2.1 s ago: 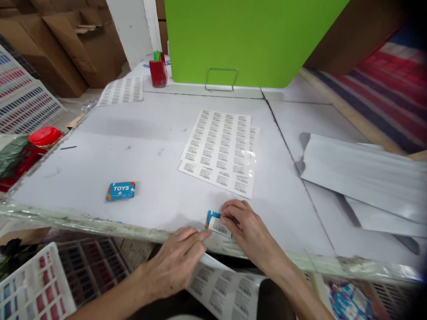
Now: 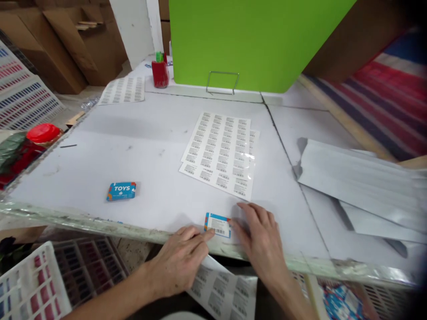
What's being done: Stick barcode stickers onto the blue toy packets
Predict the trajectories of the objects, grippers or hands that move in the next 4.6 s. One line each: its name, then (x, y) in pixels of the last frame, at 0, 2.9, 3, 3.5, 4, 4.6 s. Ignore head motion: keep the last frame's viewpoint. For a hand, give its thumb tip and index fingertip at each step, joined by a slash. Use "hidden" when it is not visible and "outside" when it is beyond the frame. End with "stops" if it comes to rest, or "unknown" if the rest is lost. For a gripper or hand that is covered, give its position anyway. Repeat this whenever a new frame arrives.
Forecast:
sheet of barcode stickers: (222, 288) (175, 262) (179, 262) (189, 266) stops
blue TOYS packet: hidden (186, 218) (188, 217) (226, 225) (194, 218) (192, 219)
blue TOYS packet: hidden (182, 217) (184, 216) (223, 224) (192, 216) hidden
blue TOYS packet: hidden (180, 217) (183, 217) (222, 224) (191, 217) hidden
left hand: (198, 254)/(206, 260) (150, 255)/(162, 262) (153, 252)/(168, 254) (161, 253)/(176, 245) (165, 255)/(177, 247) (158, 252)/(174, 237)
right hand: (234, 222)/(237, 207) (191, 221)/(181, 210) (192, 220)/(185, 207) (214, 230)/(215, 211) (200, 226)/(200, 213) (196, 237)/(192, 215)

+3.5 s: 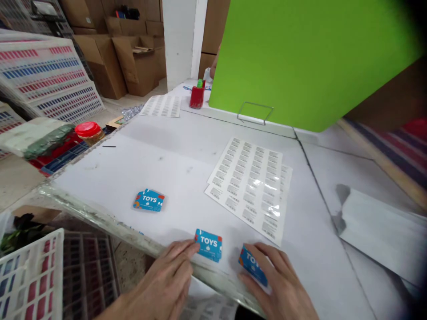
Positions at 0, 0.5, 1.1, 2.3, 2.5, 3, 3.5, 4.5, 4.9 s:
sheet of barcode stickers: (207, 304) (206, 302) (206, 303) (200, 310) (195, 308) outside stops
blue TOYS packet: (208, 244) (208, 242) (208, 243) (205, 248) (207, 248) (206, 246) (203, 246) (206, 245) (195, 241)
blue TOYS packet: (254, 266) (216, 245) (215, 247) (224, 254) (232, 258) (243, 267) (234, 261) stops
blue TOYS packet: (254, 265) (217, 244) hidden (259, 263) (259, 263) (266, 281) (277, 285) (265, 280) (263, 279)
blue TOYS packet: (254, 265) (217, 245) hidden (261, 261) (261, 261) (275, 272) (292, 280) (316, 297) (316, 295)
left hand: (182, 280)/(199, 275) (184, 282)/(198, 276) (178, 276)/(196, 263) (187, 287)/(197, 276) (170, 276)/(186, 270) (203, 291)/(218, 283) (208, 292)/(231, 283) (203, 281)/(221, 280) (187, 273)/(207, 269)
right hand: (243, 270)/(244, 246) (225, 259)/(226, 244) (222, 272)/(219, 244) (225, 277)/(212, 256) (232, 283)/(219, 260) (281, 314)/(278, 276) outside/(292, 284) outside/(300, 303) outside/(274, 292)

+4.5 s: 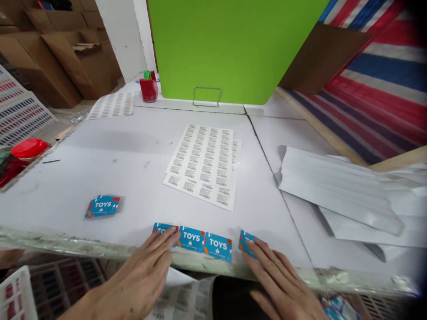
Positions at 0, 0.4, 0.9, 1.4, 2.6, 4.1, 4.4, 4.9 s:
sheet of barcode stickers: (183, 298) (183, 298) (183, 298) (183, 303) outside (179, 319) (180, 319) outside
blue TOYS packet: (165, 234) (154, 233) stops
blue TOYS packet: (253, 244) (253, 244) (252, 250) (250, 255) stops
left hand: (155, 268)/(176, 260) (138, 266)/(161, 256) (183, 279)/(206, 264) (148, 310)/(176, 283) (169, 282)/(176, 263) (177, 277)/(176, 272) (173, 276)/(171, 270) (166, 273)/(163, 291)
right hand: (254, 285)/(242, 254) (234, 282)/(222, 254) (254, 284)/(244, 252) outside/(219, 284) (191, 303)/(178, 288) (197, 304)/(187, 297) (204, 302)/(194, 281) (211, 285)/(207, 283)

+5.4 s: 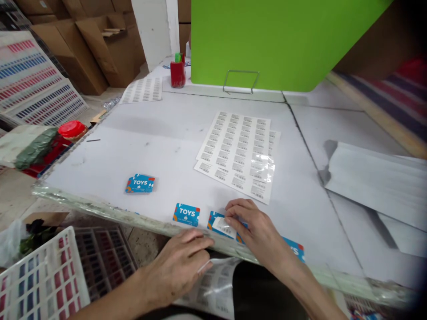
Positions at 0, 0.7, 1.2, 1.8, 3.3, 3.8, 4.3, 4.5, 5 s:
sheet of barcode stickers: (208, 286) (209, 282) (209, 281) (209, 282) (220, 308) (223, 311) (227, 309) (226, 308) (229, 311)
left hand: (211, 263)/(211, 268) (210, 259)/(209, 267) (214, 258)/(209, 261) (213, 253)/(209, 261) (222, 266)/(220, 286) (223, 269)/(215, 288) (226, 262)/(214, 279) (226, 260)/(213, 278) (228, 262)/(217, 280)
right hand: (228, 216)/(224, 224) (223, 216)/(223, 226) (224, 216)/(222, 225) (221, 210)/(226, 189) (251, 293)/(238, 274) (258, 301)/(250, 281) (265, 288)/(253, 272) (267, 296)/(255, 285) (263, 294)/(256, 284)

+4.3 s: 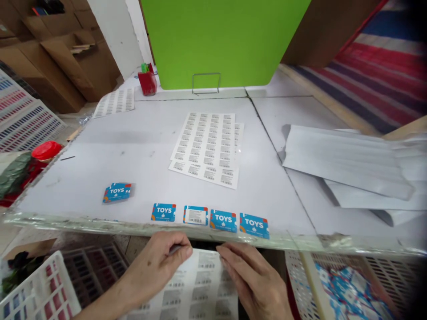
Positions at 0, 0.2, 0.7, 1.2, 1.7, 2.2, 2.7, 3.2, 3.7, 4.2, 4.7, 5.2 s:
sheet of barcode stickers: (193, 286) (193, 286) (196, 288) (197, 291) (200, 293) (200, 293) (197, 293) (196, 291) (197, 296) (206, 284) stops
white barcode sticker: hidden hidden hidden hidden hidden hidden hidden hidden (218, 285) (228, 222) stops
left hand: (192, 247)/(184, 264) (192, 245)/(184, 263) (194, 246)/(187, 265) (198, 257)/(202, 263) (201, 255)/(206, 268) (204, 253)/(200, 273) (202, 253)/(197, 271) (201, 248)/(194, 266) (200, 247)/(193, 266) (203, 258)/(208, 267) (203, 258)/(208, 265) (200, 257)/(210, 260)
right hand: (229, 262)/(216, 250) (229, 268)/(219, 261) (227, 268)/(218, 260) (220, 263)/(213, 259) (220, 259)/(214, 270) (216, 263)/(207, 263) (222, 273)/(209, 270) (234, 279)/(221, 267) (240, 286)/(230, 281) (233, 212)/(232, 220) (230, 213)/(230, 223) (231, 215)/(228, 221)

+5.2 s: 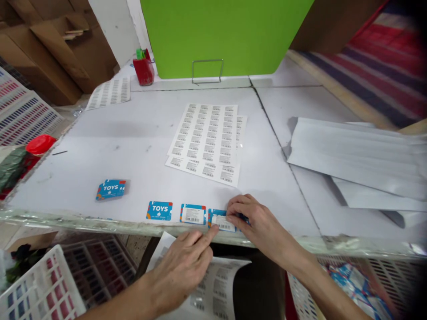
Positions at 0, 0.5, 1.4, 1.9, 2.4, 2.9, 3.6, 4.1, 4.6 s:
sheet of barcode stickers: (202, 284) (200, 281) (206, 291) (204, 293) (214, 301) (226, 301) (233, 303) (236, 302) (238, 299)
left hand: (196, 258)/(206, 261) (197, 255)/(206, 256) (193, 260)/(203, 272) (219, 256)/(220, 275) (229, 263)/(224, 285) (232, 258)/(229, 278) (240, 262)/(236, 283) (243, 263)/(239, 283) (245, 259)/(240, 278)
right hand: (229, 214)/(227, 221) (221, 215)/(222, 196) (245, 261)/(237, 247) (243, 271)/(234, 252) (261, 286)/(252, 271) (275, 279)/(262, 271) (281, 275)/(271, 264) (282, 274)/(274, 270) (285, 277)/(274, 267)

